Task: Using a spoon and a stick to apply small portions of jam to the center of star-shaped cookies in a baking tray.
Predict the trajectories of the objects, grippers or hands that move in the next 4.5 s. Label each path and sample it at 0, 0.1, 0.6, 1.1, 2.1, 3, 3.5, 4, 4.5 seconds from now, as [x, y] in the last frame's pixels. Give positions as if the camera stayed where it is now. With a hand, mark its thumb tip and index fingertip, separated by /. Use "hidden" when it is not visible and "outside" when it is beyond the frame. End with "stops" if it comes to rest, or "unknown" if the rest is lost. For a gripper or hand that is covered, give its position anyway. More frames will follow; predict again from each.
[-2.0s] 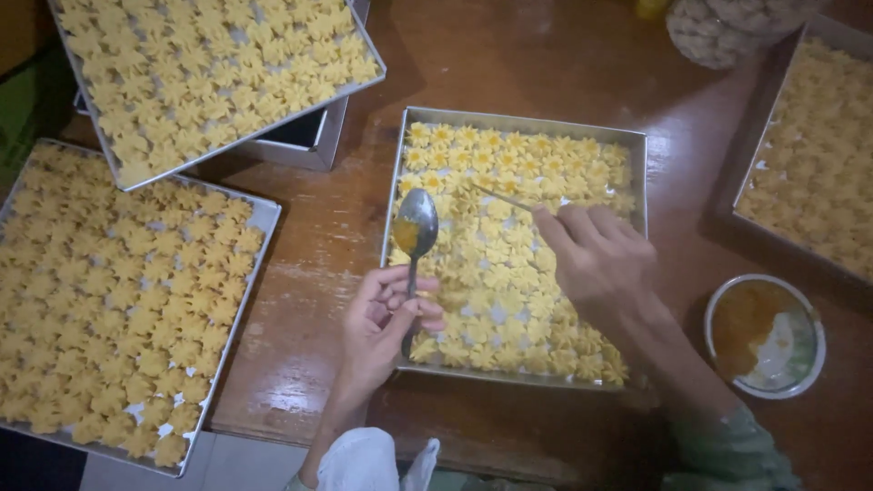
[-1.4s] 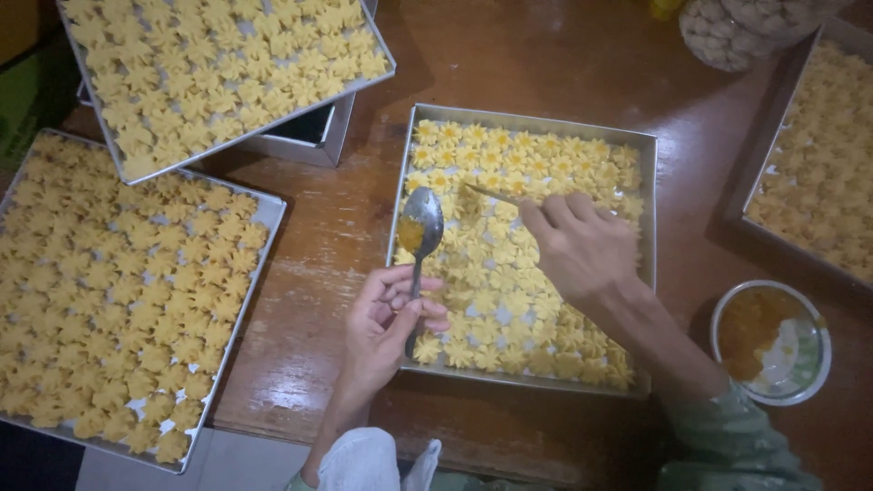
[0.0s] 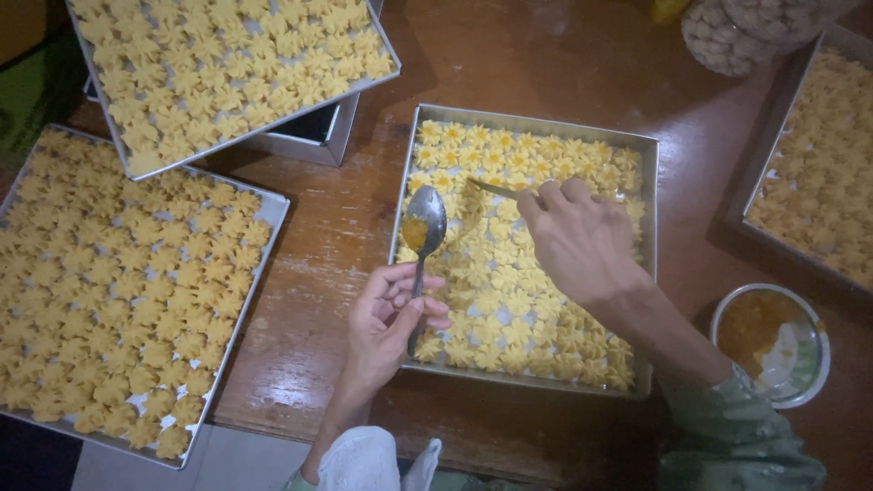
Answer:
metal spoon: [421, 256] [421, 256] [423, 256] [424, 257] [455, 255] [468, 259] stops
thin metal knife (jam stick): [509, 194] [508, 192] [509, 189] [508, 188] [570, 234] [559, 257] [557, 259] [555, 260] [564, 252]
left hand: [420, 297]/[421, 269] [420, 297]/[421, 269] [420, 297]/[421, 269] [421, 297]/[422, 268] [451, 296]/[453, 268] [462, 298]/[464, 272] stops
right hand: [553, 221]/[533, 193] [555, 224]/[532, 192] [553, 221]/[529, 188] [554, 219]/[532, 195] [639, 257]/[611, 236] [617, 284]/[595, 269] [613, 286]/[590, 271] [621, 293]/[591, 273] [625, 280]/[597, 261]

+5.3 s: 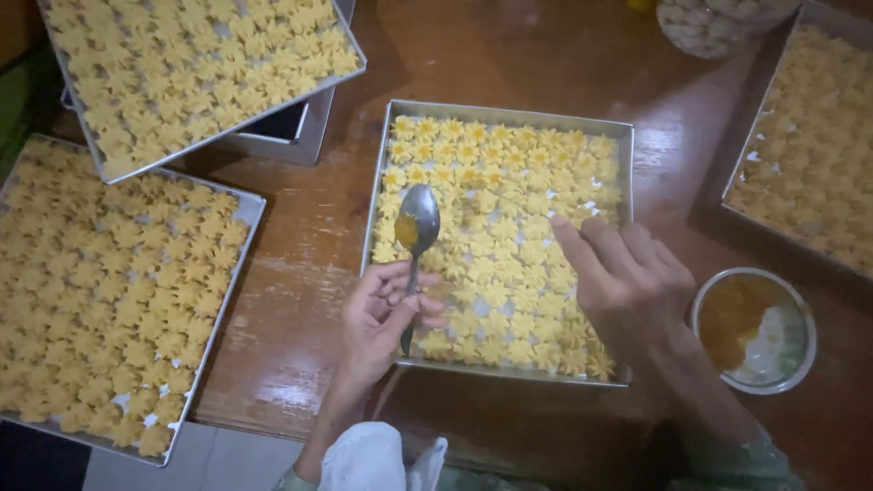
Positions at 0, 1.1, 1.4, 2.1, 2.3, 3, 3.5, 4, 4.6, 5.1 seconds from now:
metal spoon: [416, 255] [400, 252] [402, 253] [403, 253] [404, 252] [414, 253] [427, 252] [435, 254] stops
thin metal knife (jam stick): [532, 210] [500, 207] [496, 203] [488, 200] [490, 199] [519, 221] [498, 272] [495, 267] [500, 263] [507, 252]
right hand: [588, 242]/[560, 220] [551, 220]/[524, 211] [545, 226]/[522, 209] [535, 224]/[516, 204] [546, 230]/[525, 205] [574, 234]/[552, 222] [575, 300]/[533, 275] [550, 284]/[523, 275] [571, 281]/[533, 269] [573, 278]/[541, 264]

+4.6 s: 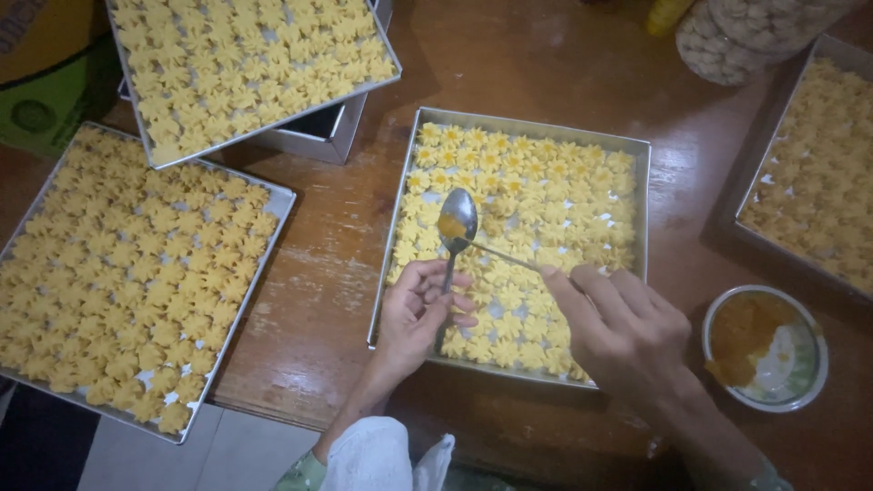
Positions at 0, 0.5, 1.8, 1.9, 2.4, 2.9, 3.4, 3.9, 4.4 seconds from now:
thin metal knife (jam stick): [520, 262] [526, 252] [525, 246] [522, 246] [534, 247] [539, 243] [549, 233] [561, 220] [556, 220]
right hand: [588, 282]/[552, 269] [589, 280]/[559, 264] [564, 272]/[549, 245] [558, 274]/[542, 249] [576, 262]/[560, 248] [599, 262]/[569, 248] [605, 260]/[576, 241] [615, 249]/[591, 230] [608, 242]/[584, 225]

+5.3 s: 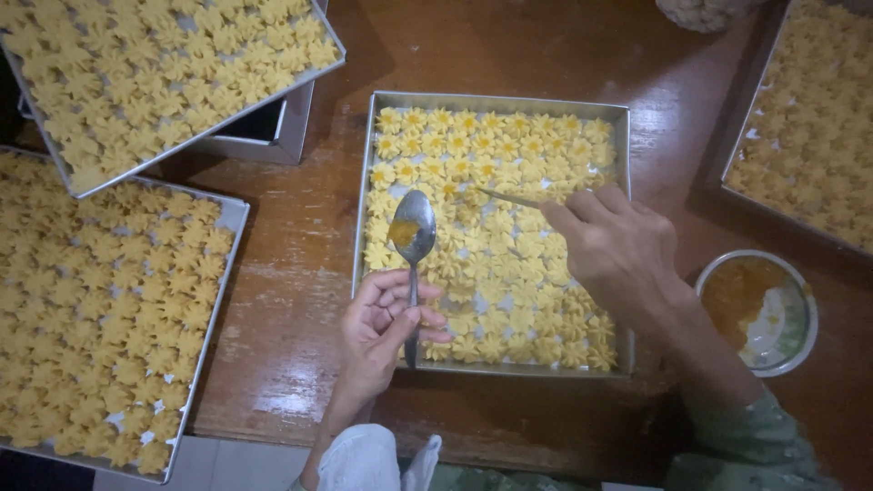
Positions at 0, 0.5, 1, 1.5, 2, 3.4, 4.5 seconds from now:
metal spoon: [413, 265] [415, 264] [417, 262] [418, 262] [418, 262] [420, 259] [431, 256]
thin metal knife (jam stick): [522, 202] [527, 205] [531, 206] [527, 202] [527, 198] [519, 200] [505, 254]
right hand: [579, 219]/[550, 203] [583, 227]/[556, 206] [583, 225]/[559, 207] [582, 229]/[555, 206] [579, 226]/[555, 199] [584, 228]/[548, 205] [569, 279]/[544, 263]

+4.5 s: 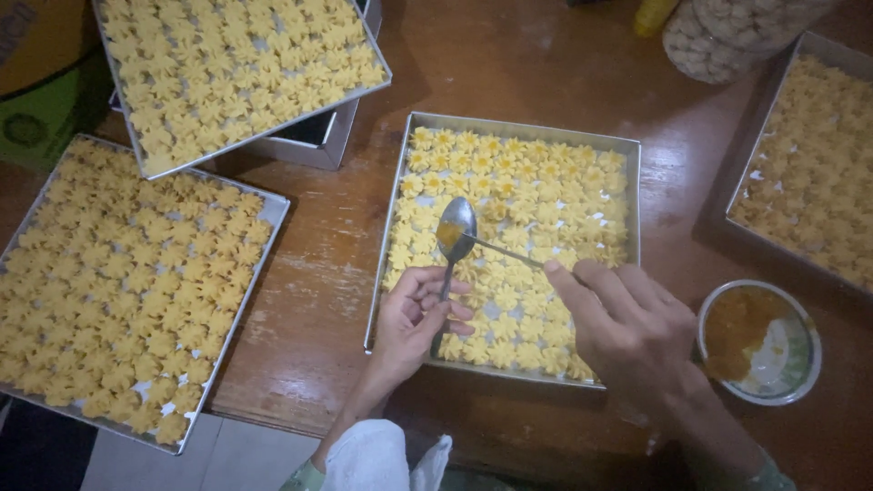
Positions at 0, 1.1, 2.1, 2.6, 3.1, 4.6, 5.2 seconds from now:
thin metal knife (jam stick): [522, 258] [538, 245] [573, 232] stops
right hand: [581, 285]/[558, 267] [599, 275]/[565, 255] [620, 261]/[605, 241] [614, 254]/[595, 238] stops

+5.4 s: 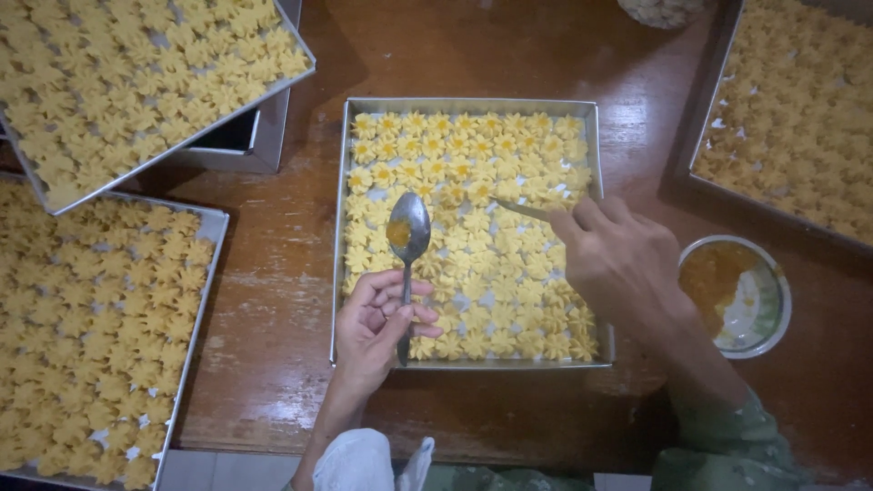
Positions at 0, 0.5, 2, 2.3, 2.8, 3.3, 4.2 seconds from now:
metal spoon: [408, 263] [409, 261] [421, 261] [423, 263] [422, 262] [425, 263] [428, 269]
thin metal knife (jam stick): [533, 211] [517, 216] [494, 249] [496, 244] [495, 246] [502, 238] [520, 220]
left hand: [409, 305]/[408, 275] [409, 302]/[406, 274] [417, 301]/[419, 273] [417, 301]/[419, 273] [418, 302]/[420, 274] [419, 302]/[421, 274] [423, 306]/[426, 280]
right hand: [574, 231]/[557, 213] [572, 236]/[548, 217] [560, 265]/[529, 256] [566, 266]/[530, 251] [559, 262]/[531, 253] [559, 256]/[533, 247] [575, 246]/[549, 224]

